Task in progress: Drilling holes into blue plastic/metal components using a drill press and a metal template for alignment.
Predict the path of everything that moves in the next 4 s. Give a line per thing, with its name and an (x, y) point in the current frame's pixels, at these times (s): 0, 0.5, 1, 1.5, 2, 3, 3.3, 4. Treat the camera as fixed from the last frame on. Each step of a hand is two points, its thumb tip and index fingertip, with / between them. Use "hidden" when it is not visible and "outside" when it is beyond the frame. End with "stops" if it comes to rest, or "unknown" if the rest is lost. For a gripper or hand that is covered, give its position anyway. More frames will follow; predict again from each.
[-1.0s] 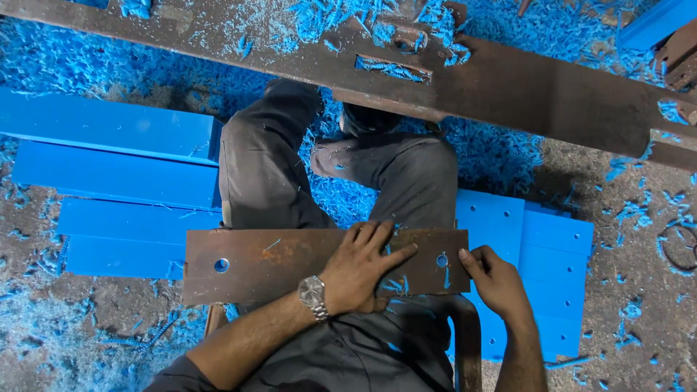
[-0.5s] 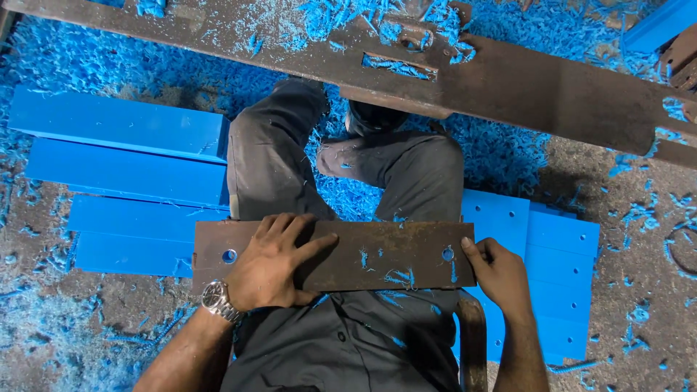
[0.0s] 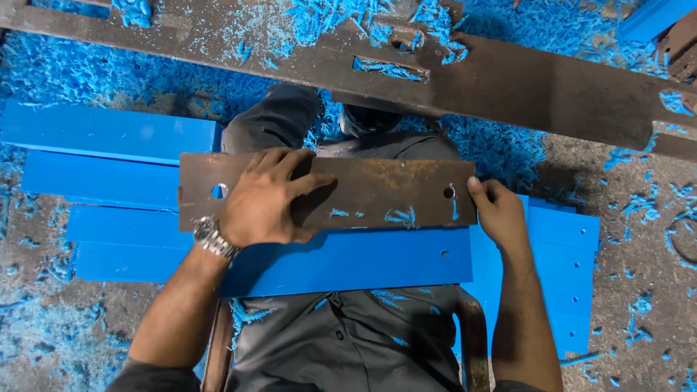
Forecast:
rusty metal template with two holes: (327, 194) (329, 189) (355, 191) (362, 196) (385, 185) (356, 179) (334, 170) (343, 182)
blue drilled plastic plate: (343, 261) (345, 264) (372, 273) (562, 298) (567, 281) (539, 270) stops
left hand: (308, 239)/(331, 179) (328, 216)/(328, 167) (379, 236)/(395, 197) (418, 230)/(433, 207) (409, 205)/(416, 177) (380, 202)/(386, 175) (338, 192)/(341, 161) (150, 183)/(175, 170)
right hand: (471, 181)/(474, 191) (410, 257)/(420, 216) (374, 302)/(372, 239) (540, 339)/(588, 304) (540, 293)/(590, 297) (533, 276)/(560, 279) (527, 262)/(554, 267) (493, 213)/(487, 210)

